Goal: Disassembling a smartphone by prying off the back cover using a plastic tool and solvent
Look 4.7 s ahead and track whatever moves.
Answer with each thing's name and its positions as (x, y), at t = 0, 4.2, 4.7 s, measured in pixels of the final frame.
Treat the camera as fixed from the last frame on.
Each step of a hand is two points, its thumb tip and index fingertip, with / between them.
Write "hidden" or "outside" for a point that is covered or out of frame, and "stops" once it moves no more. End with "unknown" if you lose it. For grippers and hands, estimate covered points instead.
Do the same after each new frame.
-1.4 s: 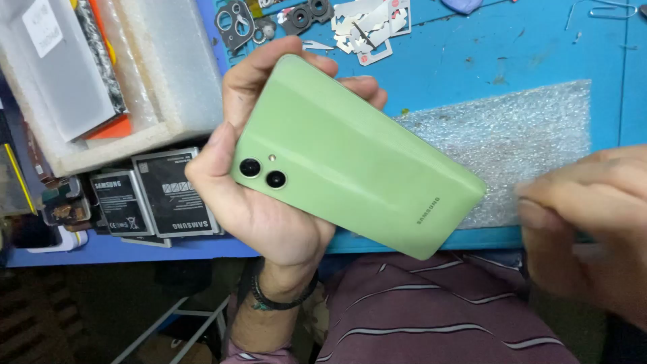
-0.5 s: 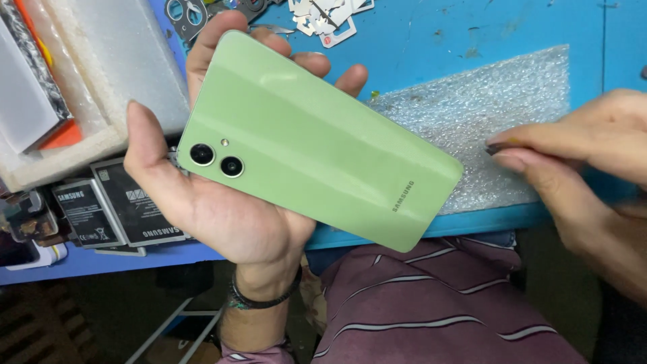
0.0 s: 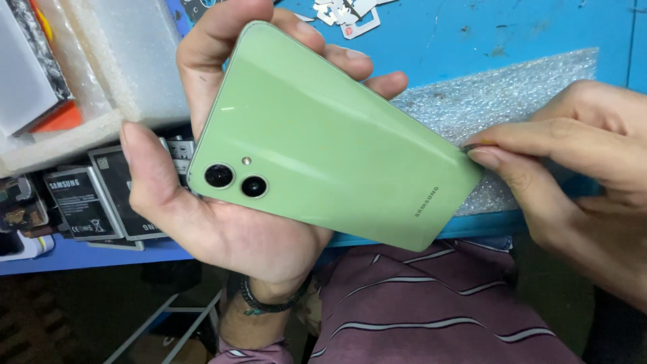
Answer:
green Samsung smartphone: (332, 140) (352, 197) (347, 162)
razor blade with yellow tape: (473, 148) (481, 74) (477, 116)
left hand: (135, 134)/(259, 15) (207, 215)/(334, 14) (209, 178)/(298, 32)
right hand: (480, 140)/(473, 135) (477, 67)/(459, 70) (478, 101)/(472, 116)

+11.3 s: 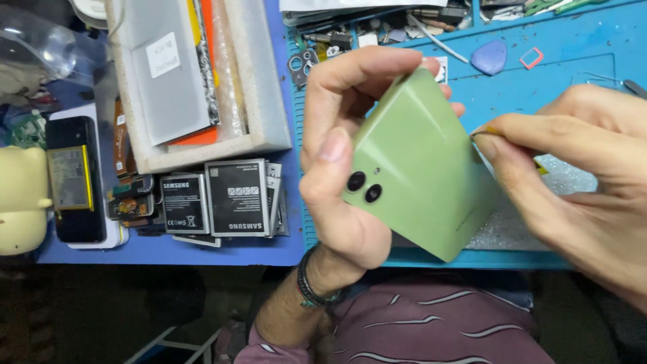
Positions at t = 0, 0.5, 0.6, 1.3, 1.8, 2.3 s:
green Samsung smartphone: (423, 167) (432, 157) (434, 157) (420, 162) (419, 164) (412, 166)
razor blade with yellow tape: (500, 140) (508, 182) (509, 182) (502, 176) (516, 174) (510, 172)
left hand: (346, 139)/(403, 65) (346, 133)/(394, 43) (332, 127)/(399, 42) (337, 152)/(412, 67) (341, 154)/(419, 68) (336, 152)/(416, 66)
right hand: (485, 131)/(477, 133) (510, 179)/(511, 179) (512, 178)/(513, 178) (503, 165)/(506, 173) (499, 144)/(497, 162) (491, 139)/(489, 155)

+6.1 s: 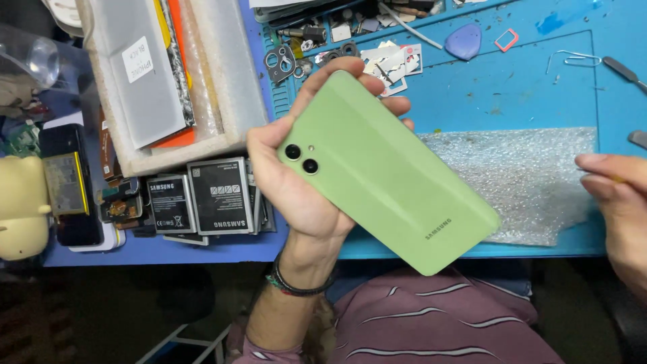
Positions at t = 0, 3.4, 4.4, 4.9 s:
green Samsung smartphone: (386, 174) (355, 165) (348, 175) (352, 176)
razor blade with yellow tape: (605, 175) hidden hidden (483, 145)
left hand: (288, 121)/(352, 66) (291, 145)/(363, 72) (283, 147)/(348, 84) (288, 150)/(349, 86)

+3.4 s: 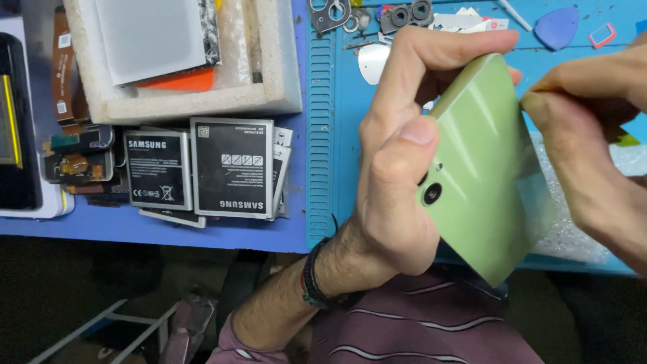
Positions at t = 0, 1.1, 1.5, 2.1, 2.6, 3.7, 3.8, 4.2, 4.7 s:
green Samsung smartphone: (485, 167) (469, 179) (468, 181) (472, 178) (468, 187) (481, 189) (490, 220) (480, 204) (468, 182)
razor blade with yellow tape: hidden hidden (579, 159) (578, 156) (562, 122) hidden hidden hidden (520, 96)
clear plastic spray bottle: outside outside outside outside outside outside outside (194, 19) outside
left hand: (426, 127)/(496, 42) (399, 128)/(474, 54) (400, 133)/(470, 58) (403, 127)/(465, 59) (396, 130)/(461, 59) (411, 78)/(470, 19) (428, 94)/(457, 64) (408, 65)/(439, 64) (399, 74)/(453, 53)

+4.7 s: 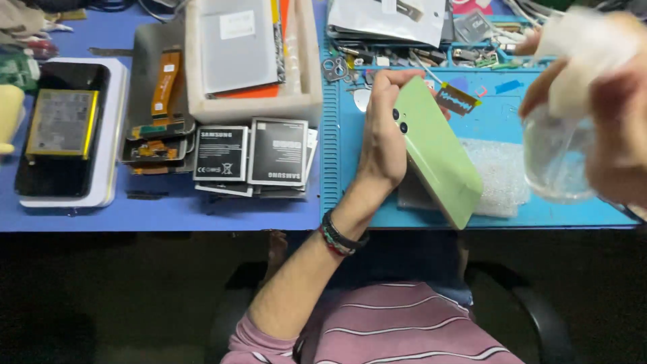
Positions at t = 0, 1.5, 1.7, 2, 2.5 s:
green Samsung smartphone: (438, 152) (456, 153) (459, 182) (454, 171) (442, 146)
razor blade with yellow tape: (457, 98) hidden hidden hidden (475, 98)
clear plastic spray bottle: (568, 121) hidden hidden (98, 15) hidden
left hand: (395, 88)/(420, 81) (406, 78)/(433, 68) (426, 112)/(429, 97) (413, 90)/(423, 57) (406, 89)/(441, 76)

